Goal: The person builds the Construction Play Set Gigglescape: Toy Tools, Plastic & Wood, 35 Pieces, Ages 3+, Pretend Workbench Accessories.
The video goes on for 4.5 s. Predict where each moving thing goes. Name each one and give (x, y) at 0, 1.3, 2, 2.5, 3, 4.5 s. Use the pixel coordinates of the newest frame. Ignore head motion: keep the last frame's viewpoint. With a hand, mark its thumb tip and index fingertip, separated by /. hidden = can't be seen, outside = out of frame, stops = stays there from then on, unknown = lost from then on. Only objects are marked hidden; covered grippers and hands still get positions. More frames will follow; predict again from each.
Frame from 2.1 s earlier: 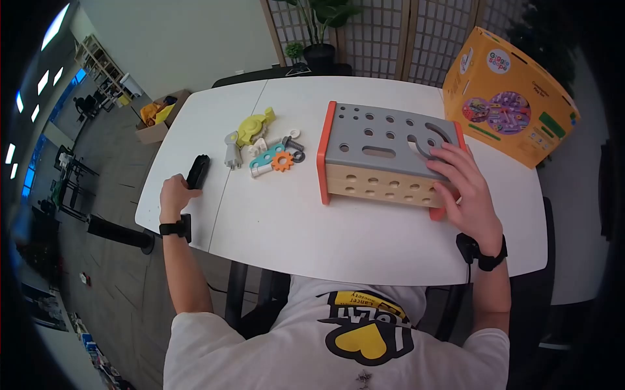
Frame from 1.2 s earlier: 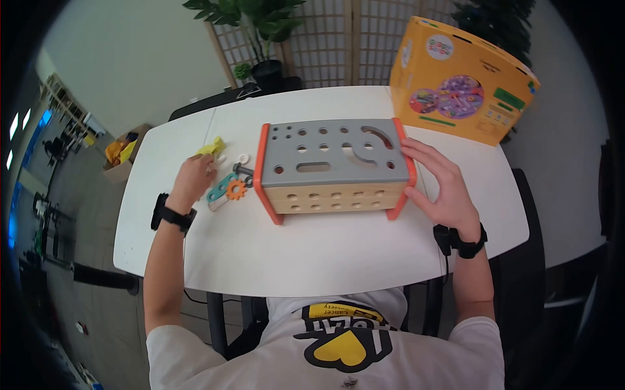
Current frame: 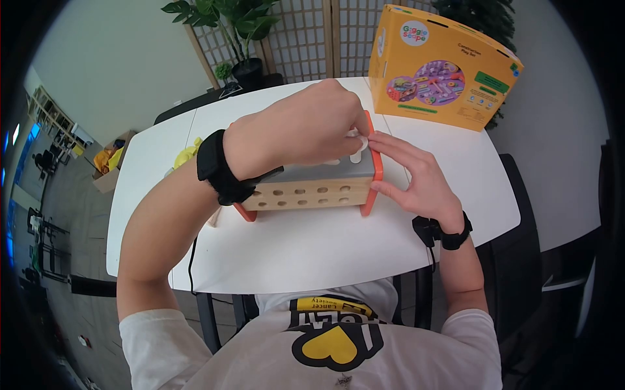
white toy bolt: (358, 147) (361, 149) (357, 157) (356, 160) (356, 158) hidden
left hand: (354, 142)/(359, 136) (361, 134)/(369, 135) (347, 146)/(346, 138) (354, 146)/(357, 136) (353, 146)/(353, 141) (355, 148)/(356, 141)

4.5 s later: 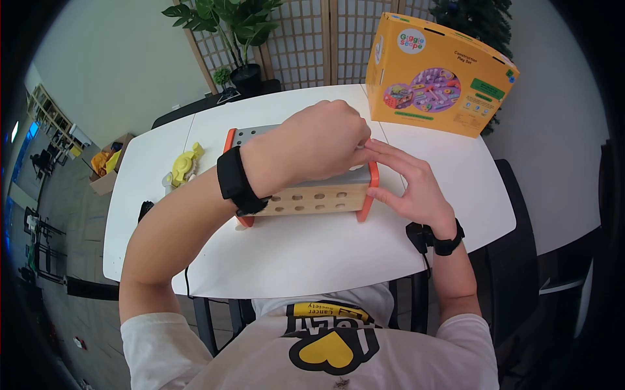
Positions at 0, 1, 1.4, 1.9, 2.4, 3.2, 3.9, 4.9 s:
left hand: (352, 155)/(353, 148) (334, 158)/(347, 165) (350, 164)/(343, 157) (351, 155)/(353, 152) (359, 165)/(362, 156) (349, 156)/(342, 154) (349, 165)/(343, 160) (347, 173)/(344, 163)

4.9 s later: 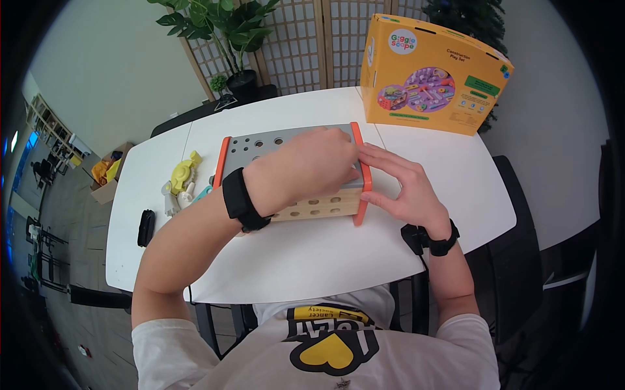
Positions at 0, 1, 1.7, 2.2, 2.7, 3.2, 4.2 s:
wooden toy workbench with orange ends: (301, 195) (287, 177) (291, 175) (292, 167) (294, 164) (293, 164) (340, 159)
gray toy bolt: hidden hidden (218, 182) (208, 177) (271, 201) (297, 190) (281, 180)
left hand: (340, 177)/(338, 167) (228, 191)/(231, 174) (209, 186)/(213, 174) (204, 187)/(205, 172) (267, 218)/(265, 198) (300, 204)/(283, 194) (275, 188)/(304, 187)
right hand: (365, 196)/(361, 156) (374, 195)/(370, 158) (365, 204)/(366, 161) (346, 218)/(357, 174) (332, 225)/(350, 183) (333, 222)/(347, 184) (395, 199)/(395, 176)

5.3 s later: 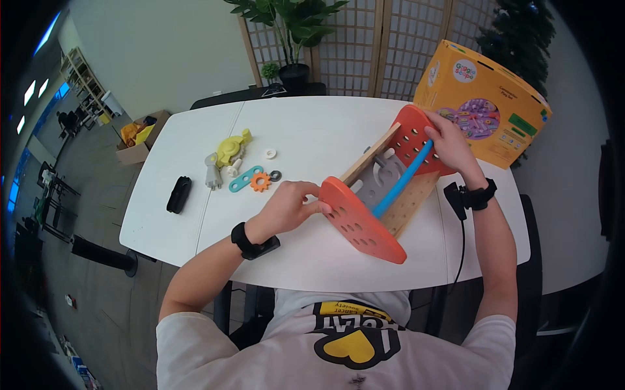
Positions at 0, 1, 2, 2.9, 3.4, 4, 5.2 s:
gray toy nut: (275, 175) (283, 173) (355, 117) (366, 172) stops
left hand: (331, 209)/(325, 199) (273, 177)/(279, 171) (360, 131)/(356, 118) (346, 165)/(334, 172) stops
right hand: (427, 127)/(422, 111) (377, 117)/(368, 101) (365, 117)/(358, 106) (371, 176)/(376, 170) (362, 172)/(364, 173) (366, 178)/(364, 169) (365, 168)/(364, 176)

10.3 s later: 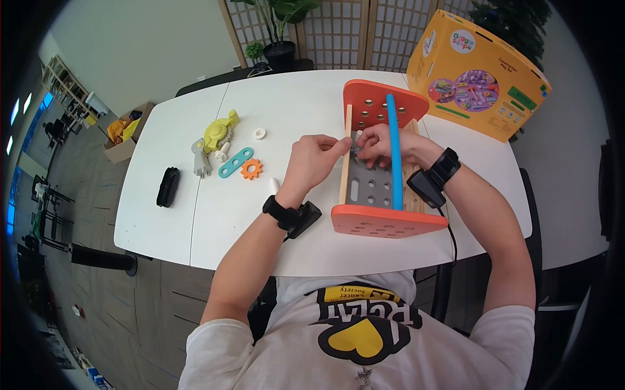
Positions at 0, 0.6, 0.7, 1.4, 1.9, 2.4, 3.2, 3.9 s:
gray toy bolt: (354, 149) (355, 150) (355, 150) (356, 151) (358, 151) (358, 151) (357, 151) (372, 142)
gray toy nut: (355, 149) (355, 150) (355, 151) (355, 151) (355, 151) (354, 151) (354, 151) (366, 141)
right hand: (355, 147)/(359, 153) (356, 153)/(360, 157) (357, 152)/(360, 158) (355, 144)/(357, 153) (357, 142)/(359, 153) (354, 144)/(356, 156) (356, 141)/(360, 156) (456, 93)/(446, 93)

